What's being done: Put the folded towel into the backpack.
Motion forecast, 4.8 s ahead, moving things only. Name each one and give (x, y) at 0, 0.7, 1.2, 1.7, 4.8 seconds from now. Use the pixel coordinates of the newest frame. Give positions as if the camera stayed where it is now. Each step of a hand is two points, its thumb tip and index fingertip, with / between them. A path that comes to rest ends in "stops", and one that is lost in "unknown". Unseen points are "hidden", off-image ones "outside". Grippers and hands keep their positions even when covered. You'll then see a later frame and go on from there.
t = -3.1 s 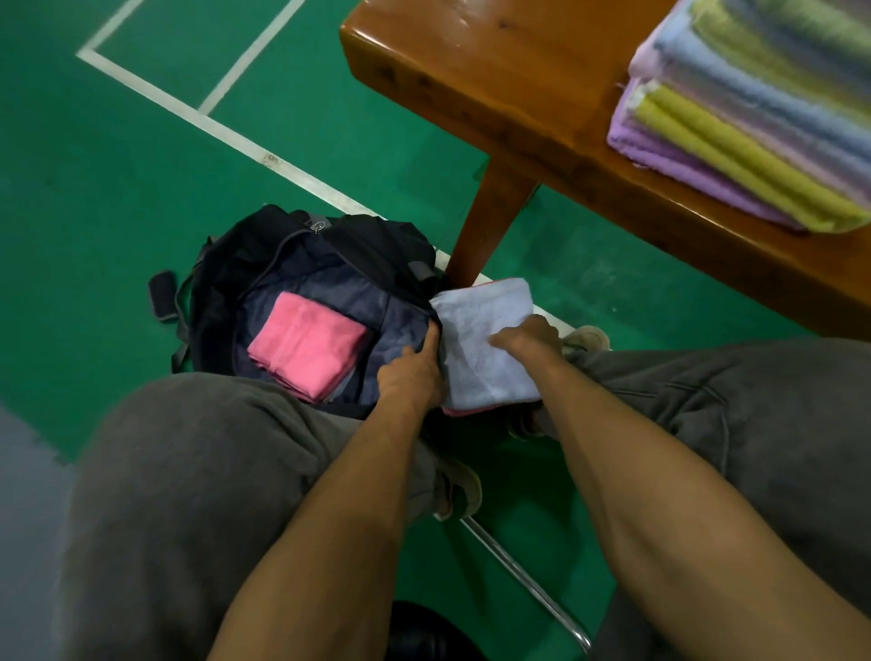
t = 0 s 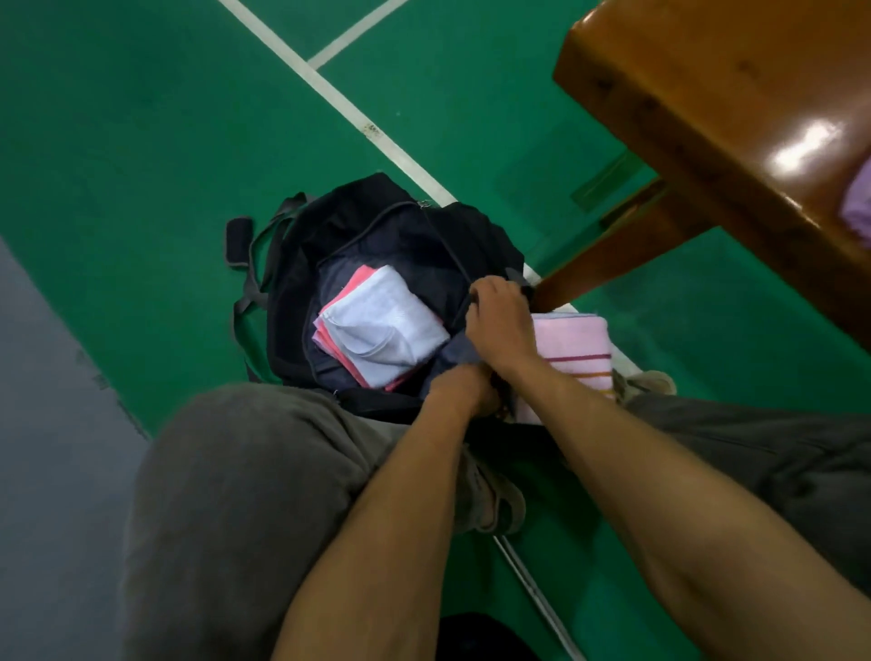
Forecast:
black backpack: (395, 279) (426, 275) (436, 275) (425, 274) (398, 270)
pink striped folded towel: (572, 354) (569, 367) (570, 367) (578, 350) (390, 325)
left hand: (489, 391)/(489, 373) (543, 400)/(527, 347) (543, 403)/(524, 349) (530, 406)/(526, 347) (516, 381)/(500, 356)
right hand: (477, 310)/(475, 299) (566, 371)/(599, 363) (565, 365)/(583, 361) (577, 329)/(591, 297) (506, 308)/(514, 283)

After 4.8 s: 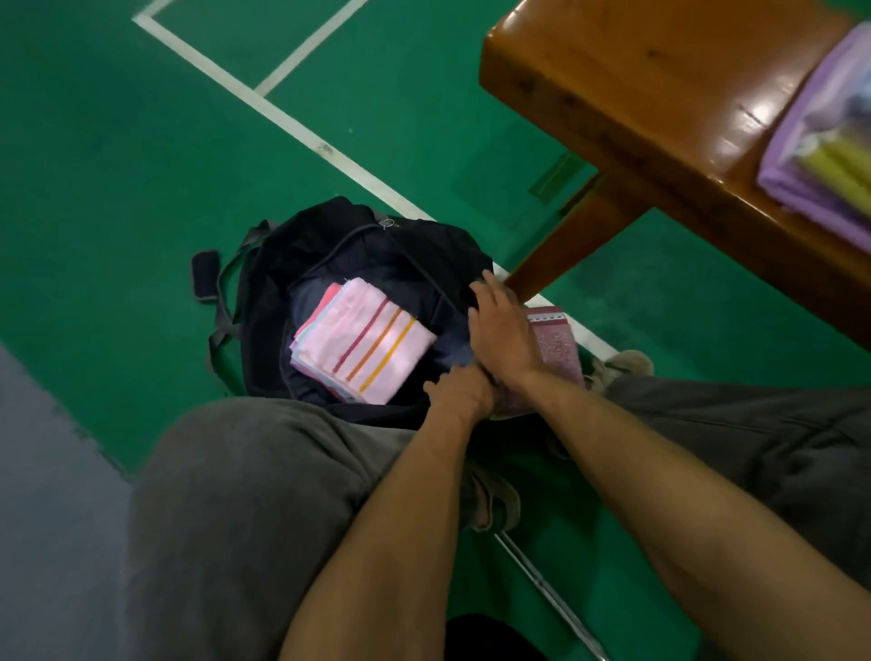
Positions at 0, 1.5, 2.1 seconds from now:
black backpack: (361, 286) (398, 297) (395, 292)
left hand: (490, 380)/(472, 357) (511, 385)/(486, 351) (509, 392)/(488, 356)
right hand: (471, 309)/(475, 284) (527, 349)/(532, 356) (538, 342)/(564, 329)

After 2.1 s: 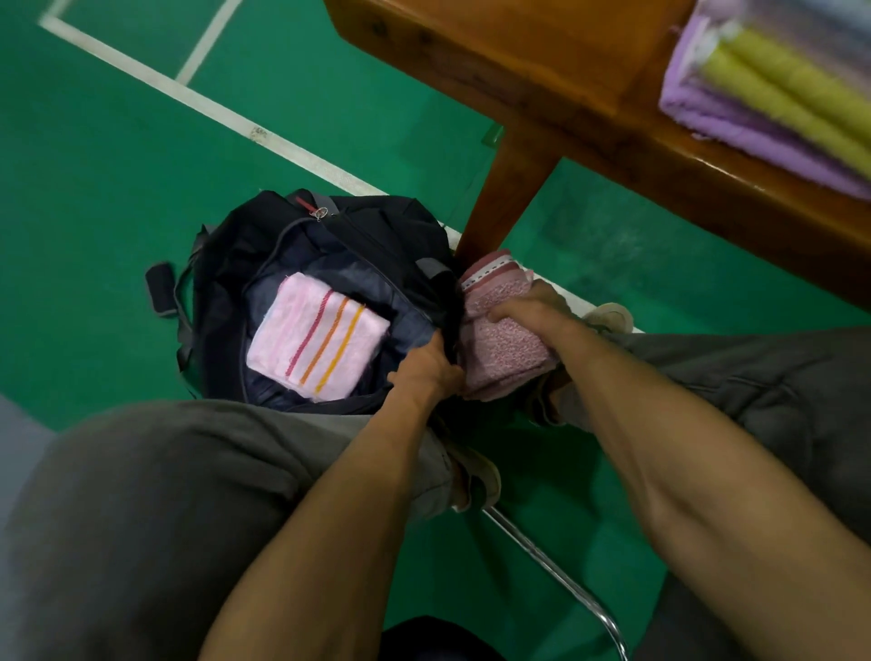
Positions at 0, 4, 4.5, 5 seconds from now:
black backpack: (324, 286) (289, 222) stops
towel bundle with light blue top: (810, 34) (810, 34) (810, 34) (815, 92)
towel bundle with yellow top: (769, 109) (769, 109) (769, 109) (762, 170)

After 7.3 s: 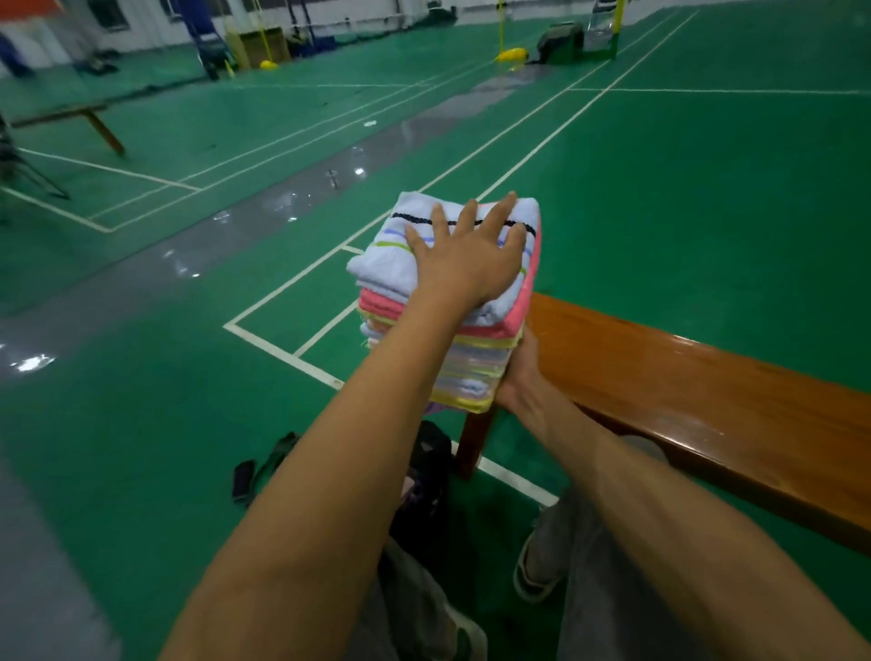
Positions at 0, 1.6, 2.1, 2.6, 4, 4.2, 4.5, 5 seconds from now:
black backpack: (415, 491) (415, 491) (415, 491) (415, 491) (317, 460) (328, 461) (342, 493) (345, 470)
towel bundle with black-and-green striped top: (449, 266) (476, 490) (483, 514) (509, 523) (408, 410) (374, 397) (331, 414) (363, 458)
towel bundle with light blue top: (470, 365) hidden hidden hidden (494, 536) stops
left hand: (518, 227)/(512, 195) (506, 454)/(492, 429) (514, 481)/(495, 454) (528, 520)/(528, 472) (350, 438)/(355, 440) (327, 448)/(329, 451) (319, 476)/(318, 482) (325, 424)/(329, 430)

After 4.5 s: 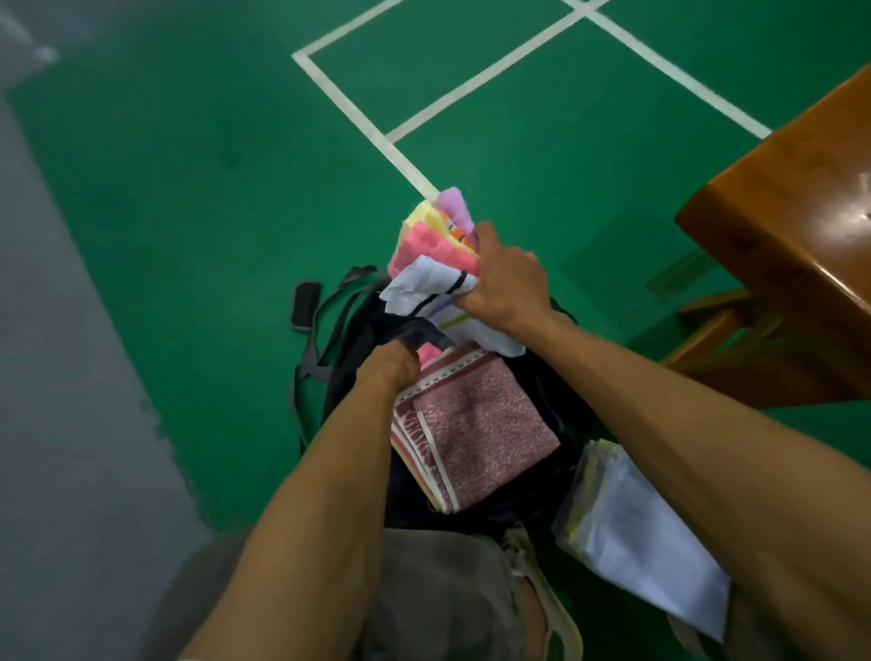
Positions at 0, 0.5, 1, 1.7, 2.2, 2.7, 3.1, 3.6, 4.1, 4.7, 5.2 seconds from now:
black backpack: (449, 416) (457, 397) (458, 403) (486, 387) (495, 386) (481, 383) (465, 349) stops
towel bundle with black-and-green striped top: (446, 273) (468, 336) (494, 352) (502, 345) (493, 344) (511, 333) (485, 324) stops
towel bundle with light blue top: (642, 538) (642, 538) (642, 538) (642, 538) (642, 538) (642, 538) (642, 538) (642, 538) (642, 538) (651, 516) (642, 511)
left hand: (412, 361)/(407, 360) (435, 288)/(439, 296) (469, 288)/(473, 279) (501, 254)/(505, 257) (511, 247)/(518, 249) (522, 270)/(513, 257) (560, 366)/(558, 348) (673, 480)/(685, 450) (653, 542)/(673, 499) (613, 554)/(652, 487) (604, 545)/(639, 479)
right hand: (445, 289)/(474, 247) (472, 345)/(489, 315) (491, 349)/(503, 333) (506, 340)/(504, 322) (511, 322)/(529, 296) (503, 352)/(507, 346) (556, 388)/(553, 387) (639, 477)/(646, 447) (699, 531)/(717, 538) (675, 517)/(674, 522) (665, 515)/(679, 511)

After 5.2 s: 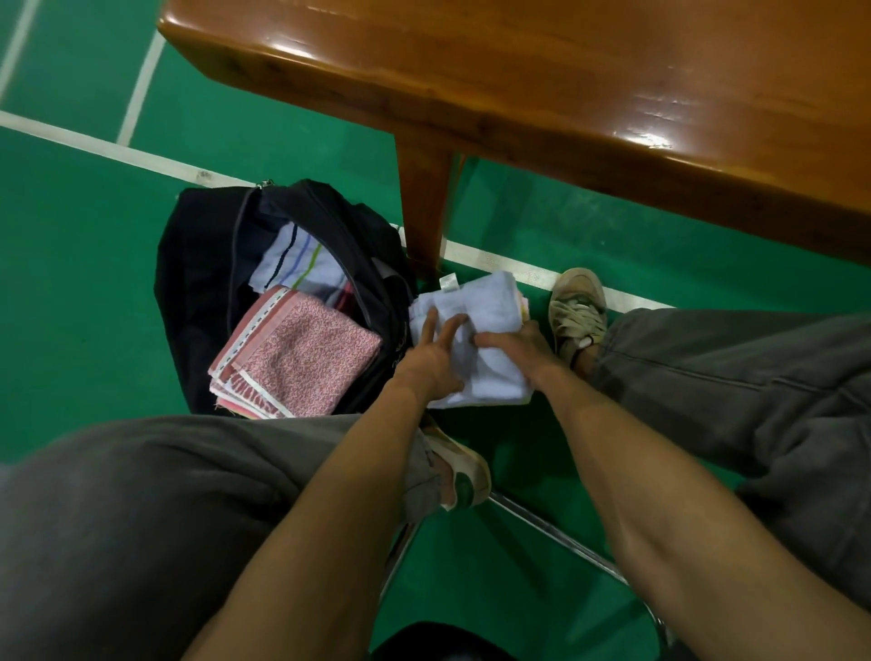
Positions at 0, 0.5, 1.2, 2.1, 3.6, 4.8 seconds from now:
black backpack: (283, 293) (283, 293) (283, 293) (283, 293) (296, 342) (277, 307)
towel bundle with light blue top: (471, 341) (466, 338) (465, 331) (249, 246) (231, 250) (253, 259)
left hand: (455, 386)/(458, 316) (453, 382)/(458, 309) (431, 353)/(441, 287) (229, 265)/(211, 209) (162, 248)/(185, 244) (116, 151)/(141, 150)
right hand: (469, 335)/(511, 320) (464, 337)/(468, 341) (446, 326)/(484, 311) (202, 238)/(285, 194) (236, 243)/(263, 247) (243, 238)/(270, 240)

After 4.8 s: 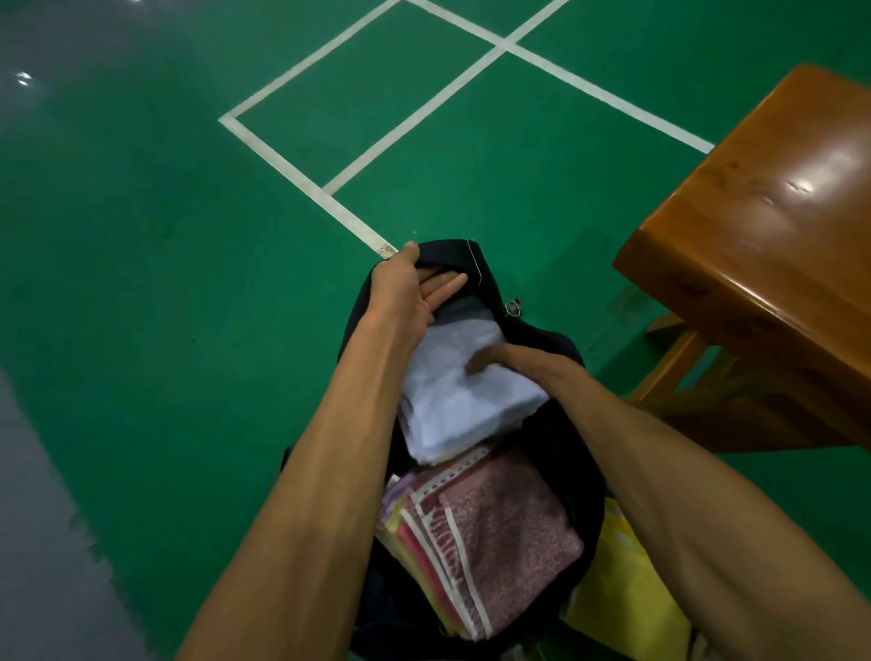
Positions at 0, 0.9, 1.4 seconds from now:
towel bundle with light blue top: (463, 384) (454, 389) (453, 364)
left hand: (418, 250)/(438, 257) (455, 275)/(463, 290) (503, 350)/(507, 359)
right hand: (466, 363)/(475, 367) (472, 370)/(484, 329) (481, 392)/(498, 354)

